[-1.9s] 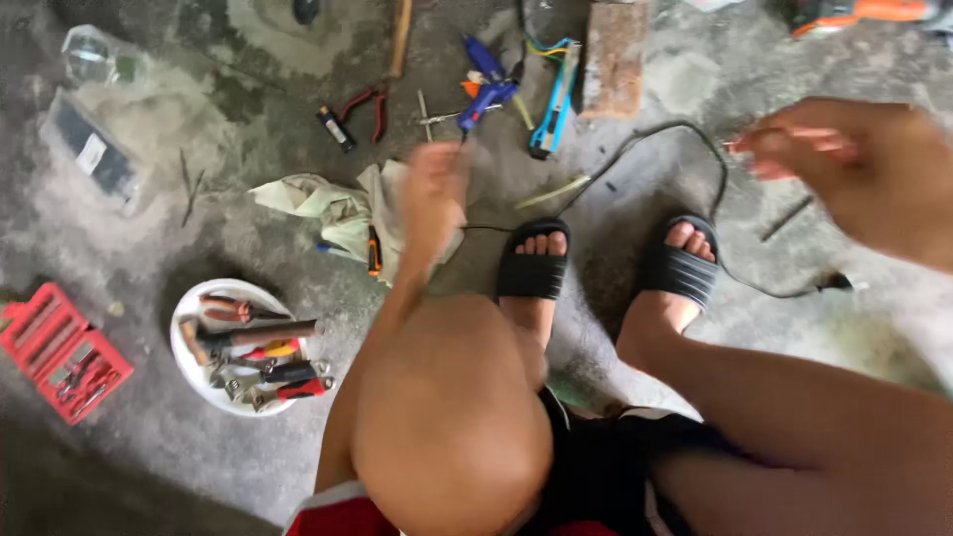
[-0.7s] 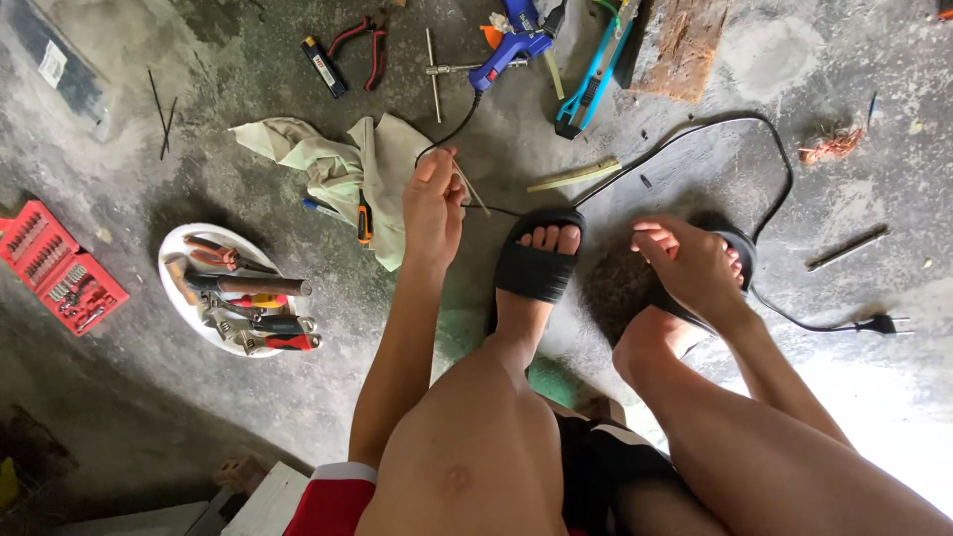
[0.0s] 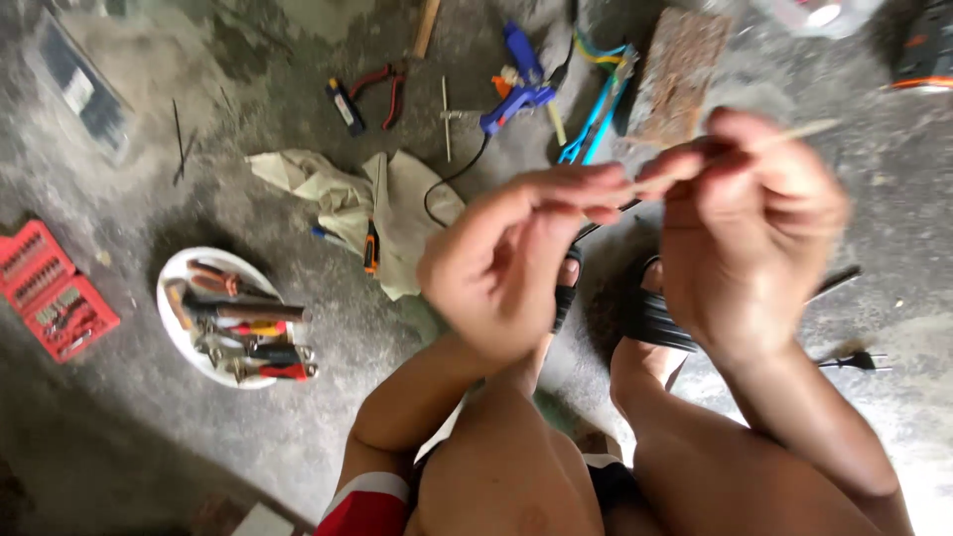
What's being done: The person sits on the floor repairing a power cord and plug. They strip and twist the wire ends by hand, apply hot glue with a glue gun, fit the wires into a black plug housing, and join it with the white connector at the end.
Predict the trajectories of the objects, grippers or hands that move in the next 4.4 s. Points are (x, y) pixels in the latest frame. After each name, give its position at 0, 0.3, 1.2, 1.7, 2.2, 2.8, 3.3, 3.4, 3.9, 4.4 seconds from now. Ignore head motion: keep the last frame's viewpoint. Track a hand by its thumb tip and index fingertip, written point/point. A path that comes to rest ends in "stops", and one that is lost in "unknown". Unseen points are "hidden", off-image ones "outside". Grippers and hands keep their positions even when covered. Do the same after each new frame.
white zip tie: (730, 156) outside (876, 496) (939, 524) outside (859, 453) (815, 445) (818, 426) outside outside
left hand: (559, 200)/(581, 176) (729, 378)/(785, 293) (854, 464)/(889, 485) (814, 452)/(886, 452) (826, 449)/(848, 446) (823, 452)/(899, 532) (754, 407)/(800, 485) (754, 418)/(809, 474) (875, 423)/outside (858, 532)/outside
right hand: (729, 185)/(718, 148) outside (816, 452)/(916, 400) unknown

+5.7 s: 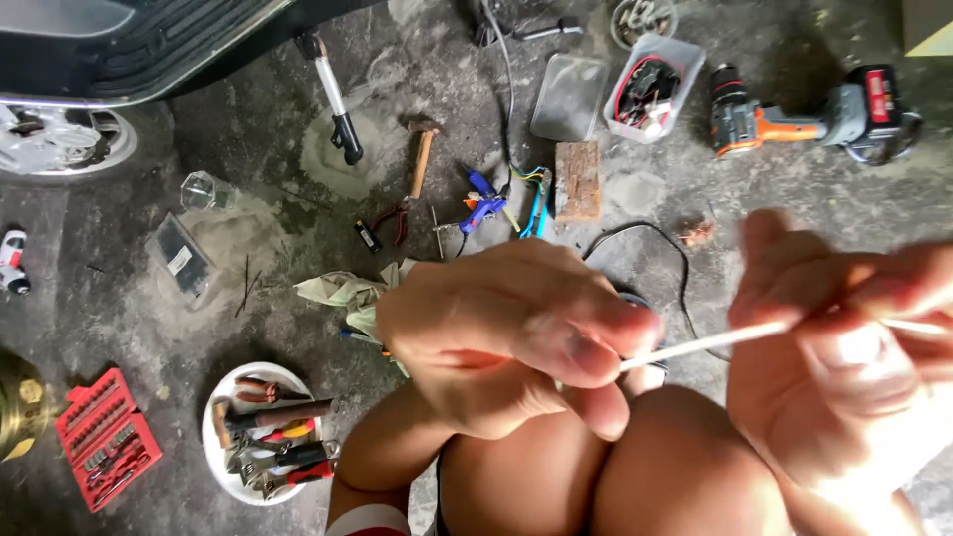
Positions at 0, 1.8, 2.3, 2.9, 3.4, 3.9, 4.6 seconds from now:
white zip tie: (752, 333) (677, 353) (674, 348) (691, 356) (686, 345) (555, 211) (613, 163)
left hand: (586, 422)/(591, 362) (613, 337)/(642, 312) (630, 340)/(650, 322) (658, 358)/(667, 337) (653, 357)/(663, 331) (540, 209)/(539, 195) (612, 198)/(611, 197)

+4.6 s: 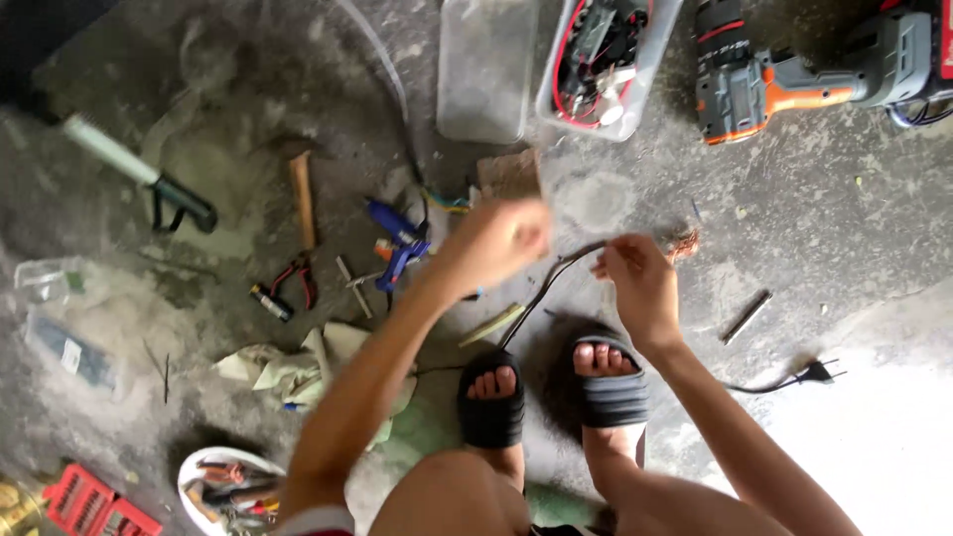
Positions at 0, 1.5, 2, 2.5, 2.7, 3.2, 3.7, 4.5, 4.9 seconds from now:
white zip tie: hidden hidden (606, 92) (647, 353) (655, 451) (538, 409) (384, 305) (361, 271) (376, 257)
cable with white connector and colored wires: (424, 191) (424, 191) (424, 191) (424, 191) (424, 191) (424, 191) (424, 191) (406, 260) (403, 259)
left hand: (548, 229)/(547, 225) (599, 125)/(585, 124) (592, 56)/(597, 49) (626, 323)/(618, 289) (653, 426)/(643, 372) (468, 404)/(472, 365) (356, 318)/(357, 314) (367, 286)/(361, 283) (373, 272)/(368, 263)
right hand: (609, 252)/(606, 249) (624, 306)/(627, 298) (671, 92)/(675, 85) (649, 339)/(657, 324) (659, 471)/(685, 454) (565, 400)/(576, 382) (487, 225)/(483, 211) (397, 252)/(398, 233) (398, 247)/(389, 234)

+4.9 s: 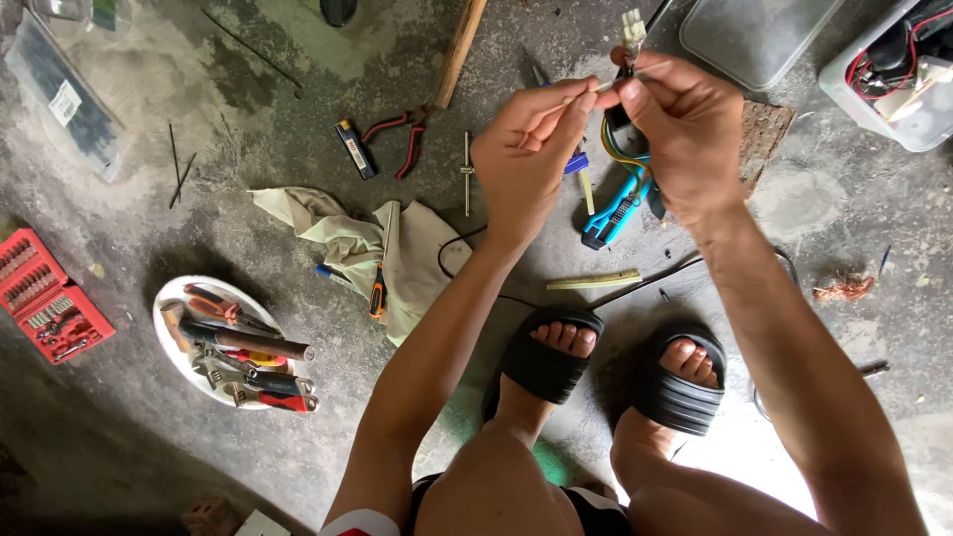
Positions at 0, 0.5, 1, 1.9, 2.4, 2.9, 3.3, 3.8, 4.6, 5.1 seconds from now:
white zip tie: (603, 88) (613, 67) (627, 75) (605, 81) (606, 83) (604, 85) (601, 91) (596, 97) (595, 104) (599, 112)
cable with white connector and colored wires: (616, 107) (606, 100) (624, 67) (602, 71) (601, 71) (601, 70) (599, 71) (598, 77) (591, 91) (590, 98)
left hand: (585, 108)/(586, 90) (598, 81)/(601, 51) (612, 87)/(613, 61) (602, 100)/(603, 82) (601, 101)/(602, 81) (603, 99)/(608, 80) (598, 99)/(603, 77) (591, 101)/(598, 81) (580, 104)/(585, 85) (590, 112)/(592, 99)
right hand: (626, 86)/(623, 60) (626, 79)/(617, 57) (621, 79)/(635, 71) (613, 87)/(627, 74) (612, 86)/(625, 76) (612, 88)/(622, 77) (608, 87)/(618, 77) (596, 101)/(608, 91) (596, 109)/(614, 96) (600, 114)/(610, 105)

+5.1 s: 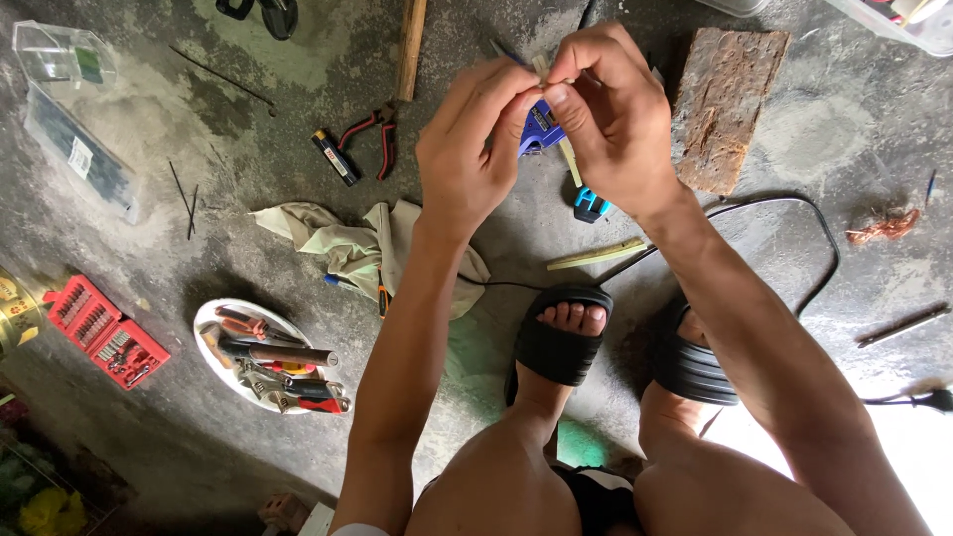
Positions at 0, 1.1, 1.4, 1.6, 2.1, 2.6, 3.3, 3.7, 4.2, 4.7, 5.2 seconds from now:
white zip tie: (542, 86) (543, 102) (545, 102) (545, 105) (545, 114) (545, 121) (541, 121) (517, 102) (560, 92) (542, 104) (532, 121)
cable with white connector and colored wires: (541, 70) (546, 85) (546, 84) (547, 84) (547, 92) (549, 102) (565, 115) (549, 92) (552, 87) (553, 103) (522, 106)
left hand: (530, 88)/(528, 74) (533, 109)/(528, 91) (538, 111)/(530, 91) (540, 112)/(528, 93) (534, 120)/(532, 103) (534, 127)/(536, 119) (527, 125)/(534, 134) (495, 112)/(507, 105) (520, 121)/(516, 105) (532, 133)/(524, 115) (512, 137)/(507, 125)
right hand: (547, 87)/(555, 77) (552, 107)/(556, 95) (554, 109)/(559, 100) (554, 114)/(556, 100) (554, 120)/(556, 106) (552, 126)/(560, 107) (542, 120)/(552, 102) (540, 126)/(546, 63) (558, 91)/(555, 63) (563, 104)/(551, 78) (534, 117)/(541, 82)

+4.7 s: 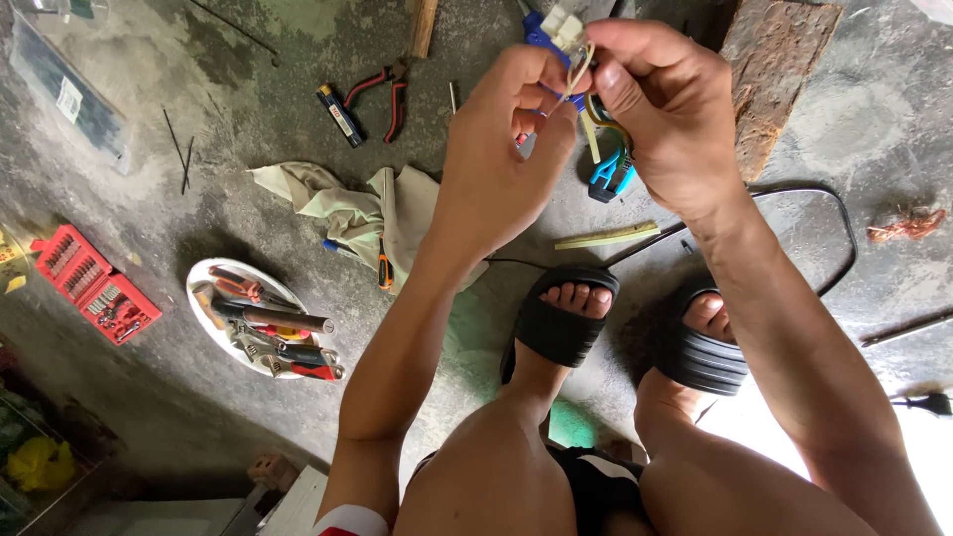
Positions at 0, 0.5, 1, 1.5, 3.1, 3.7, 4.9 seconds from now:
white zip tie: (579, 71) (566, 90) (528, 127) (536, 132) hidden hidden hidden
cable with white connector and colored wires: (590, 71) (556, 72) (525, 107) (539, 118) hidden hidden hidden
left hand: (566, 103)/(560, 82) (543, 107)/(539, 93) (520, 149)/(527, 139) (525, 158)/(529, 130) unknown
right hand: (602, 73)/(591, 43) (568, 86)/(580, 46) (547, 114)/(563, 88) (545, 122)/(536, 103) unknown

